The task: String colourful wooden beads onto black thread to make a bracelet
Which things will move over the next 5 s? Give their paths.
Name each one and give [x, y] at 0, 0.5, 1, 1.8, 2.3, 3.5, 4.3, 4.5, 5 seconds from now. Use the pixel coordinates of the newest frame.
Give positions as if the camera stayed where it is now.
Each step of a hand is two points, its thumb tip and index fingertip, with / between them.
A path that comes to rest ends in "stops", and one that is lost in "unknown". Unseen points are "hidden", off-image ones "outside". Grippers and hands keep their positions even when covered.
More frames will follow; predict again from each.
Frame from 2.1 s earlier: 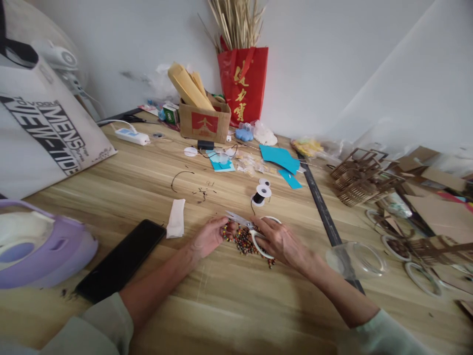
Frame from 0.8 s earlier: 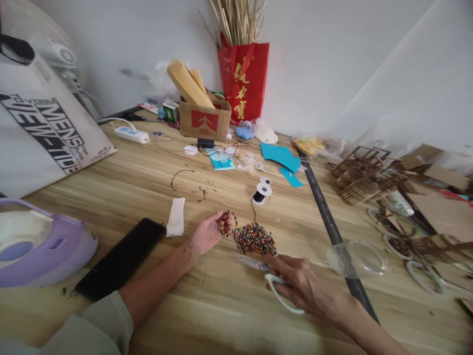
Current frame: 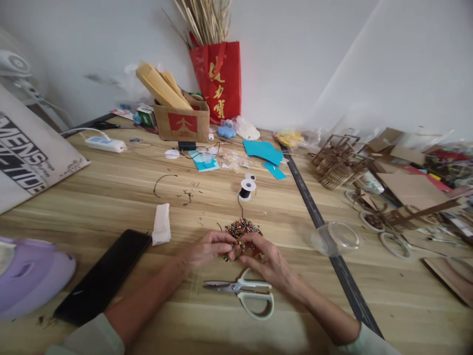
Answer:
beaded bracelet: [236, 249] [241, 259] [283, 252] hidden hidden [298, 264] stops
black thread strand: [241, 207] [241, 207] [241, 207] [241, 207] [241, 207] [239, 209] [226, 204] [231, 203] [232, 214]
left hand: [231, 248]/[237, 246] [241, 256]/[240, 256] [237, 246]/[238, 246] [240, 249]/[238, 249] [226, 224]/[222, 230] [236, 238]/[234, 242] [213, 220]/[213, 223] [213, 220]/[214, 223] [231, 234]/[224, 239]
right hand: [242, 257]/[241, 246] [241, 256]/[244, 257] [291, 251]/[289, 251] [285, 258]/[282, 239] [283, 258]/[282, 239] [287, 259]/[285, 239] [259, 210]/[260, 195] [248, 200]/[256, 182] [248, 193]/[243, 181]

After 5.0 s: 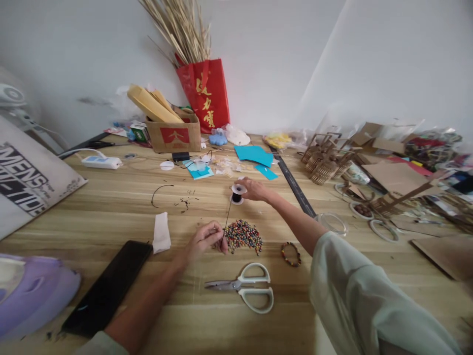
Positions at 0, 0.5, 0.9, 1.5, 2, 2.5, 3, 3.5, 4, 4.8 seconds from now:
black thread strand: [228, 216] [221, 217] [221, 218] [223, 218] [223, 217] [224, 218] [222, 225] [221, 223] [224, 218] [226, 214]
pile of colourful wooden beads: [243, 237] [243, 237] [243, 237] [243, 237] [243, 237] [243, 237] [235, 239] [232, 240] stops
left hand: [226, 233]/[221, 239] [215, 241]/[211, 244] [216, 257]/[212, 259] [215, 267]/[211, 266] [212, 268]/[208, 268] [205, 236]/[202, 239] [191, 215]/[188, 218] [186, 213]/[184, 216] [206, 218]/[204, 223] [226, 233]/[230, 235]
right hand: [242, 195]/[236, 184] [231, 196]/[232, 182] [245, 184]/[246, 177] [251, 183]/[252, 175] [242, 189]/[241, 182] [247, 217]/[241, 211] [235, 233]/[224, 224] [233, 241]/[221, 230] [234, 247]/[221, 234] [237, 249]/[224, 237]

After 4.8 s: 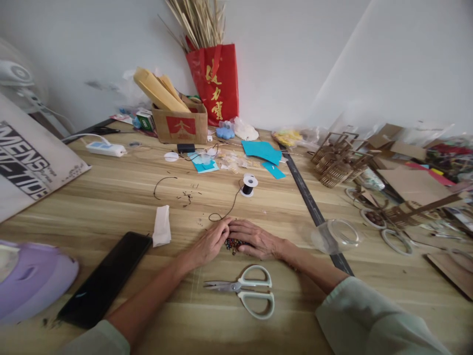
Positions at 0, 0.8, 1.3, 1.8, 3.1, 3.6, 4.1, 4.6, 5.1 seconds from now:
white-handled scissors: [242, 287] [242, 287] [242, 287] [242, 287] [236, 292] [242, 313] [242, 319] stops
pile of colourful wooden beads: [234, 243] [240, 238] [245, 237] [242, 237] [247, 239] stops
left hand: [229, 232]/[233, 234] [231, 237]/[238, 221] [232, 237]/[239, 221] [232, 244]/[239, 242] [228, 223]/[229, 228] [221, 217]/[218, 222] [215, 217]/[213, 220] [223, 233]/[219, 238] [219, 227]/[219, 230]
right hand: [240, 251]/[226, 236] [246, 240]/[236, 218] [248, 252]/[244, 224] [236, 248]/[237, 220] [247, 304]/[241, 288] [256, 323]/[248, 310] [231, 255]/[227, 251] [231, 237]/[227, 231] [231, 242]/[224, 243]

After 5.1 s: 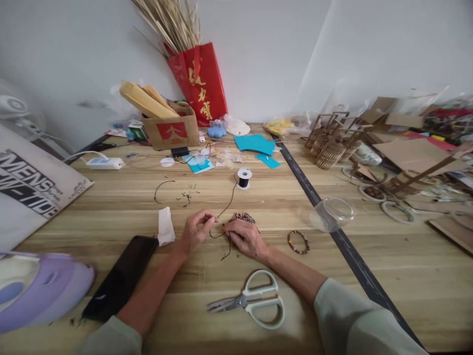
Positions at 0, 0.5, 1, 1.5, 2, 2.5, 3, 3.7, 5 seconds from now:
left hand: [216, 220]/[217, 223] [222, 236]/[217, 236] [214, 235]/[208, 235] [210, 235]/[203, 236] [206, 237]/[203, 238] [202, 238]/[199, 240] [203, 256]/[205, 260] [227, 242]/[226, 241] [210, 228]/[220, 214]
right hand: [229, 232]/[223, 234] [228, 235]/[221, 235] [227, 233]/[229, 236] [236, 220]/[242, 228] [242, 212]/[246, 223] [247, 207]/[250, 220] [244, 211]/[247, 222] [226, 235]/[232, 240] [235, 177]/[236, 166]

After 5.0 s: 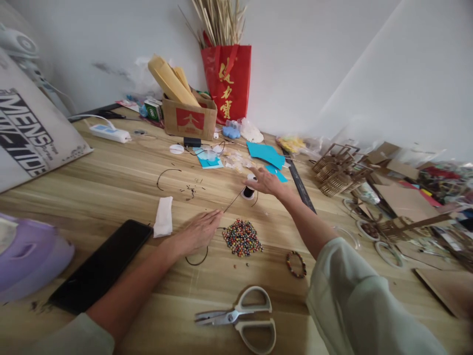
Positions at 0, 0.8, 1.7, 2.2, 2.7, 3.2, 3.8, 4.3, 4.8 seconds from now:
black thread strand: [228, 207] [228, 211] [230, 215] [229, 214] [224, 221] [221, 222] [225, 221] stops
left hand: [210, 229]/[223, 217] [213, 228]/[223, 217] [223, 229]/[218, 234] [231, 252]/[224, 254] [243, 258]/[237, 258] [238, 254]/[229, 255] [242, 253]/[231, 254] [242, 252]/[233, 253] [247, 250]/[237, 251]
right hand: [246, 182]/[249, 171] [258, 184]/[252, 170] [243, 249]/[239, 242] [244, 255]/[243, 256] [244, 260]/[241, 259] [240, 268]/[239, 267] [238, 265]/[237, 264] [238, 260]/[241, 259] [246, 251]/[244, 251]

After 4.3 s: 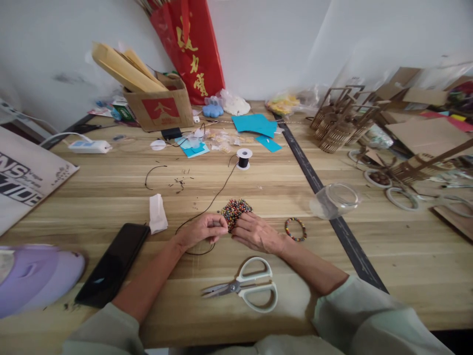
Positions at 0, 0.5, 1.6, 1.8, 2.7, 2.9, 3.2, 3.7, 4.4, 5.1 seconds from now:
right hand: [232, 238]/[237, 237] [237, 229]/[235, 230] [239, 226]/[238, 226] [240, 226]/[238, 226] [239, 225]/[238, 225] [240, 225]/[238, 225] [239, 225]/[237, 226] stops

